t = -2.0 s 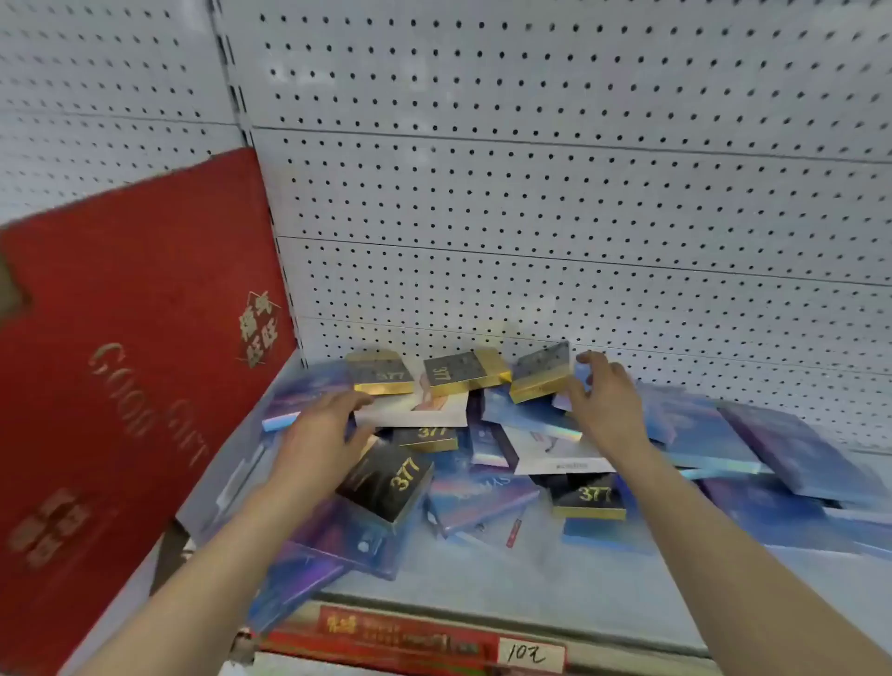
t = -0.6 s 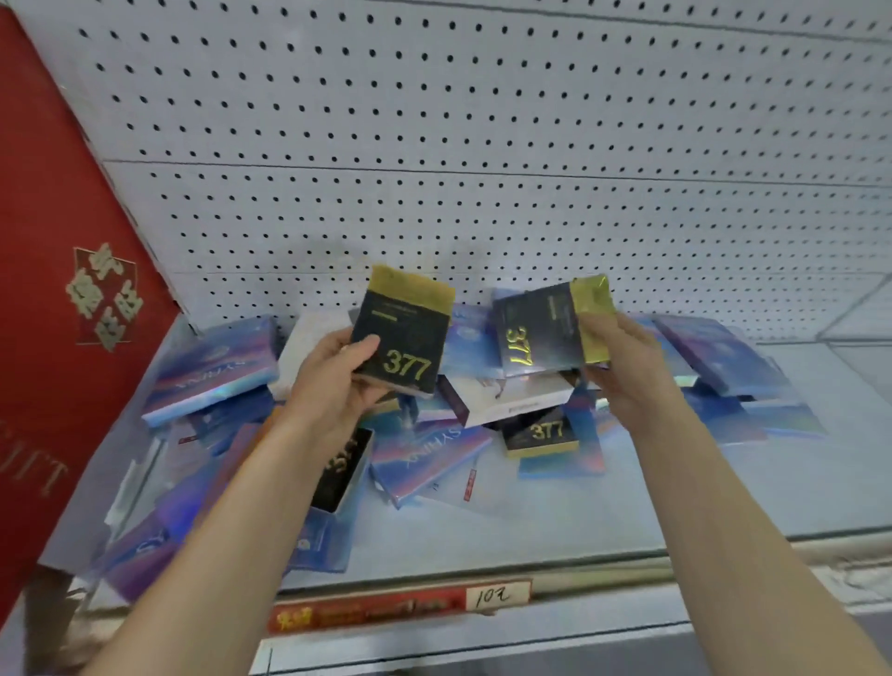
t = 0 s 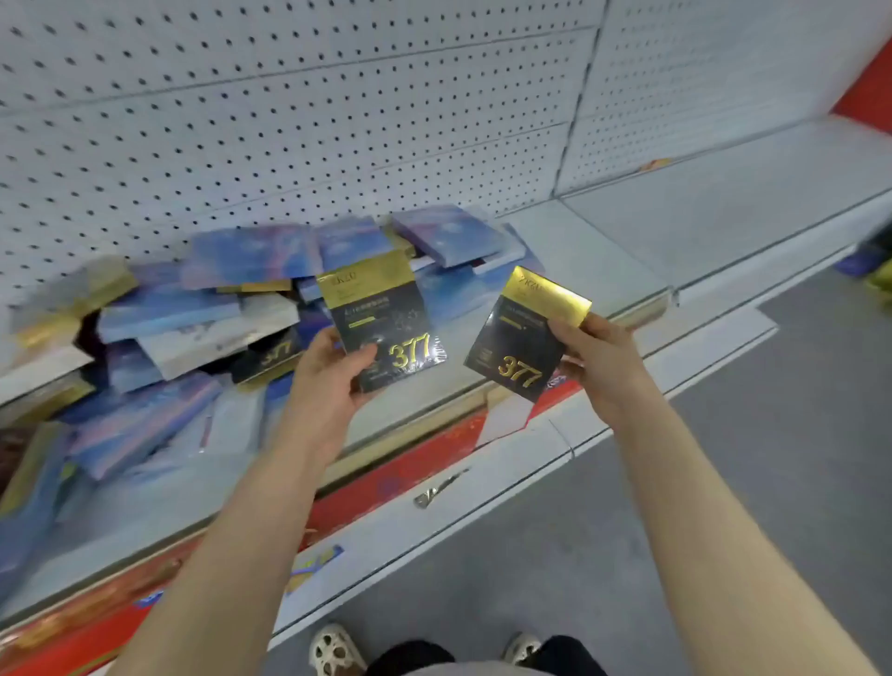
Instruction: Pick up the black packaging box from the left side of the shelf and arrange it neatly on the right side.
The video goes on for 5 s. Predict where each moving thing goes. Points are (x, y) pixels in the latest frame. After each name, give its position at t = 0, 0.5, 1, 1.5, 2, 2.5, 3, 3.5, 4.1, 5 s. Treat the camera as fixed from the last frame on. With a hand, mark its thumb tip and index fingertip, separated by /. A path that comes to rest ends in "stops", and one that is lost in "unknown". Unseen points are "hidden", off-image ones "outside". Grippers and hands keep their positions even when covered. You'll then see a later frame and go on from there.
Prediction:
black and gold 377 box: (381, 318) (709, 309) (832, 199) outside outside (873, 102) (877, 97) outside (880, 79) outside
black and gold 377 box: (527, 333) (821, 352) outside outside outside (849, 99) (831, 103) (845, 85) stops
left hand: (372, 348)/(369, 333) (678, 311)/(674, 314) (800, 206)/(793, 209) (880, 168)/(876, 168) (867, 127)/(859, 129) (842, 125)/(837, 125) (845, 122)/(838, 121) (860, 121)/(853, 118) (848, 121)/(837, 113) (865, 147)/(861, 140)
right hand: (551, 327)/(548, 319) (854, 343)/(851, 342) outside outside outside (863, 85)/(858, 85) (845, 91)/(844, 83) (866, 98)/(862, 95) (860, 86)/(859, 75) (860, 130)/(849, 132)

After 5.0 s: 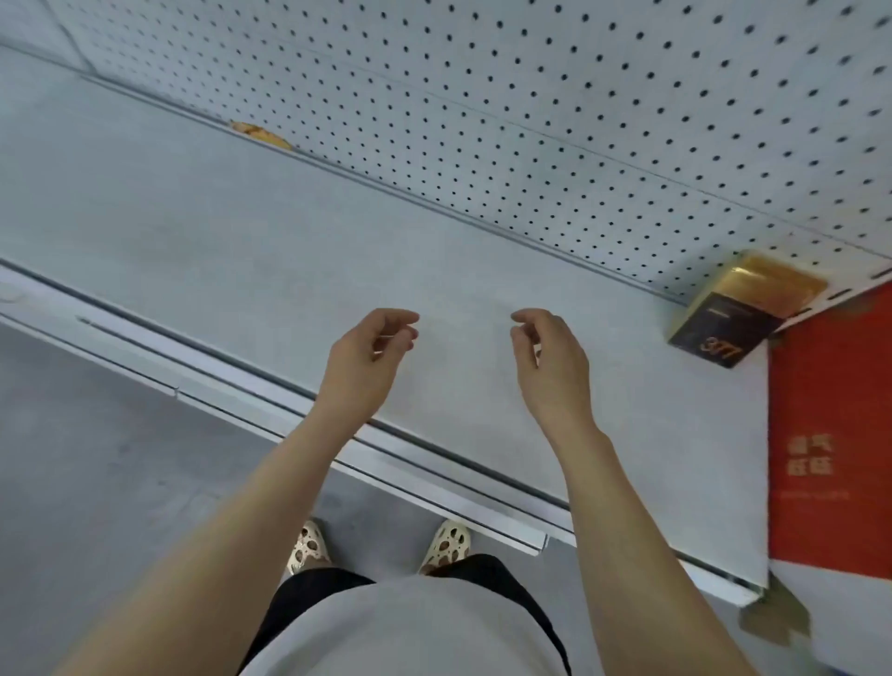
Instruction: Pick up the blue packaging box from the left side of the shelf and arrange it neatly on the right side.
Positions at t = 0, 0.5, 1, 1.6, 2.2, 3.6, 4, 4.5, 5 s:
left hand: (401, 335)/(416, 321) outside outside outside outside outside outside outside outside
right hand: (522, 331)/(513, 320) (71, 371)/(74, 362) outside outside outside outside outside outside outside

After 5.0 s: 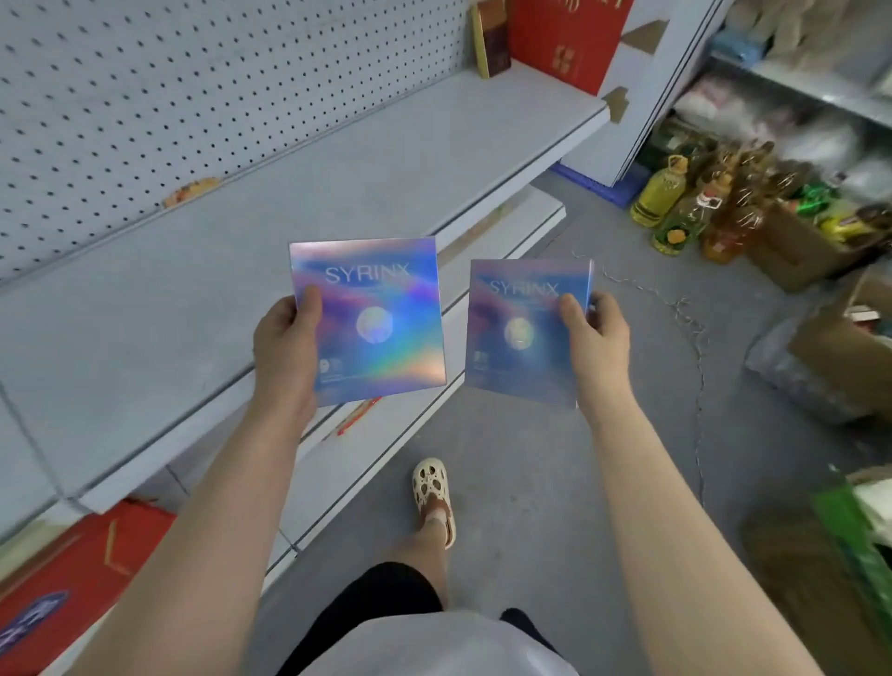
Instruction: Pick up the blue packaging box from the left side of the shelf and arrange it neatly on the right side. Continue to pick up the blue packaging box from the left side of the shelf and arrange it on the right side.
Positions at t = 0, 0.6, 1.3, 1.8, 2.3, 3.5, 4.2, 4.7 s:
blue holographic SYRINX box: (527, 330) (538, 69) (464, 8) (454, 14) outside outside hidden hidden
blue holographic SYRINX box: (369, 319) (425, 102) (447, 52) (444, 46) (468, 34) (460, 15) (462, 46) hidden
left hand: (314, 287)/(327, 314) (376, 94)/(387, 116) (404, 67)/(410, 90) (396, 73)/(409, 83) (423, 65)/(431, 77) (439, 90)/(422, 79) (374, 277)/(365, 263) (245, 673)/(224, 657)
right hand: (564, 298)/(563, 300) (562, 58)/(563, 62) (459, 19)/(454, 14) (447, 31)/(445, 31) (453, 38)/(449, 29) (453, 30)/(441, 5) (395, 216)/(380, 218) (233, 493)/(213, 498)

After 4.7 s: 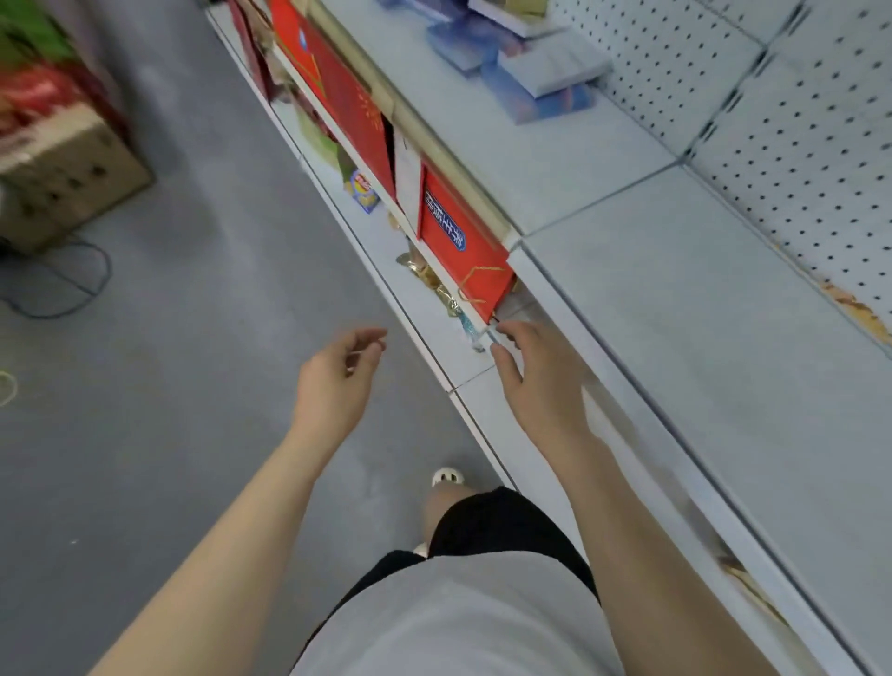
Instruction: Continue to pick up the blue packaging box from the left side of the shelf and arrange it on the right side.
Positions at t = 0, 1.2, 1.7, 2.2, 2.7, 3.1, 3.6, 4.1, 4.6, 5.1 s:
blue holographic SYRINX box: (467, 42) (467, 42) (454, 17) (474, 9) (477, 15) (478, 5) (487, 14) (487, 20) (435, 42) (399, 204)
blue holographic SYRINX box: hidden outside outside outside outside outside outside outside outside (396, 108)
left hand: (373, 347)/(387, 334) outside outside (370, 32)/(393, 33) (393, 10)/outside (403, 2)/outside outside outside outside (425, 78)/(417, 96)
right hand: (499, 344)/(499, 330) (458, 67)/(485, 43) (475, 37)/(485, 38) (496, 14)/(496, 21) (507, 22)/(506, 33) (507, 13)/(510, 20) (519, 25)/(523, 36) (519, 31)/(536, 44) (464, 82)/(476, 86) (415, 273)/(422, 265)

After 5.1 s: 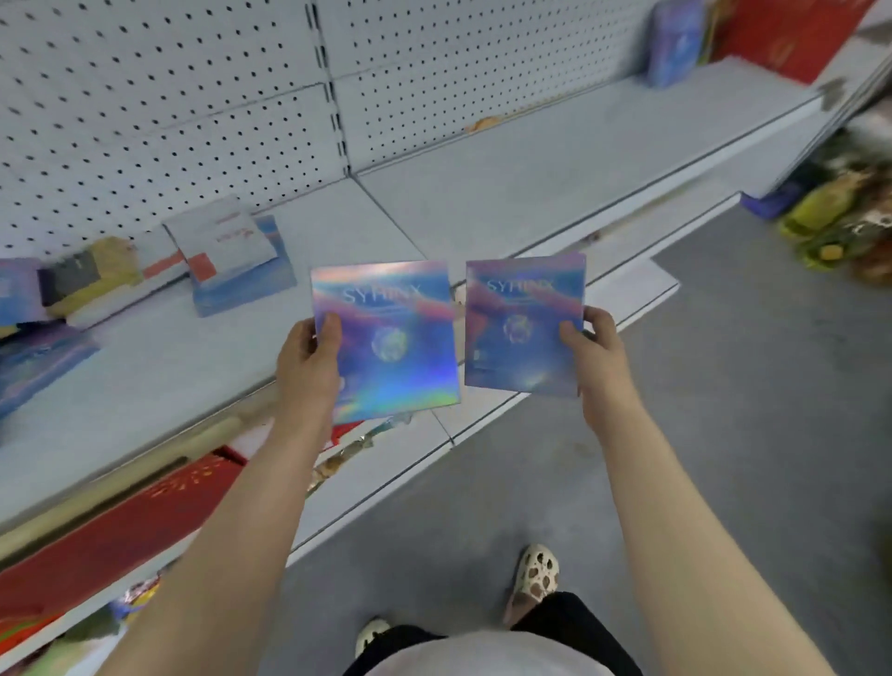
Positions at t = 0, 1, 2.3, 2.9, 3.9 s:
blue holographic SYRINX box: (524, 325) (797, 76) (713, 23) outside outside
blue holographic SYRINX box: (386, 339) (701, 85) (721, 32) (723, 41) (707, 35)
left hand: (329, 316)/(340, 332) (659, 73)/(660, 92) (684, 41)/(687, 52) (690, 53)/(684, 56) (690, 75)/(667, 63)
right hand: (561, 329)/(565, 317) (813, 89)/(818, 80) (696, 46)/(701, 35) (713, 25)/(709, 18) (704, 29)/(702, 9)

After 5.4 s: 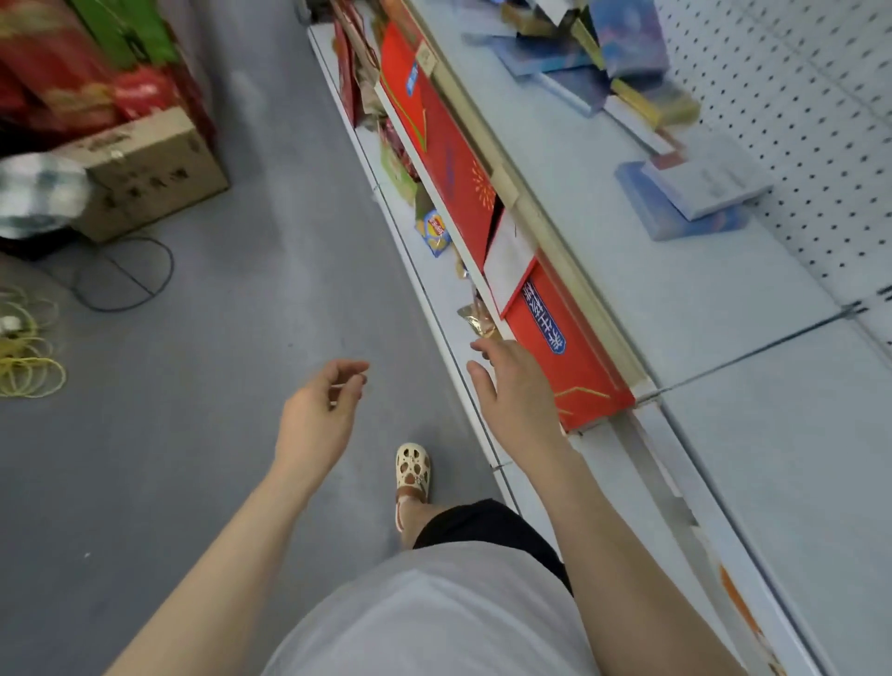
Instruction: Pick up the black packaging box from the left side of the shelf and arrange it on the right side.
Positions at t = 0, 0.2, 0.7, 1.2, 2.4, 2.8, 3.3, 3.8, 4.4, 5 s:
black and gold 377 box: hidden hidden outside outside outside outside (451, 68) (486, 361) outside outside
black and gold 377 box: hidden hidden outside outside outside outside (401, 114) (380, 449) outside hidden
left hand: (354, 380)/(369, 371) (341, 252)/(351, 244) (353, 13)/(361, 9) outside outside outside (454, 56)/(451, 51) (500, 328)/(510, 339) outside outside
right hand: (476, 362)/(475, 347) (463, 224)/(465, 215) outside outside outside outside (415, 163)/(421, 174) (392, 509)/(392, 542) outside unknown

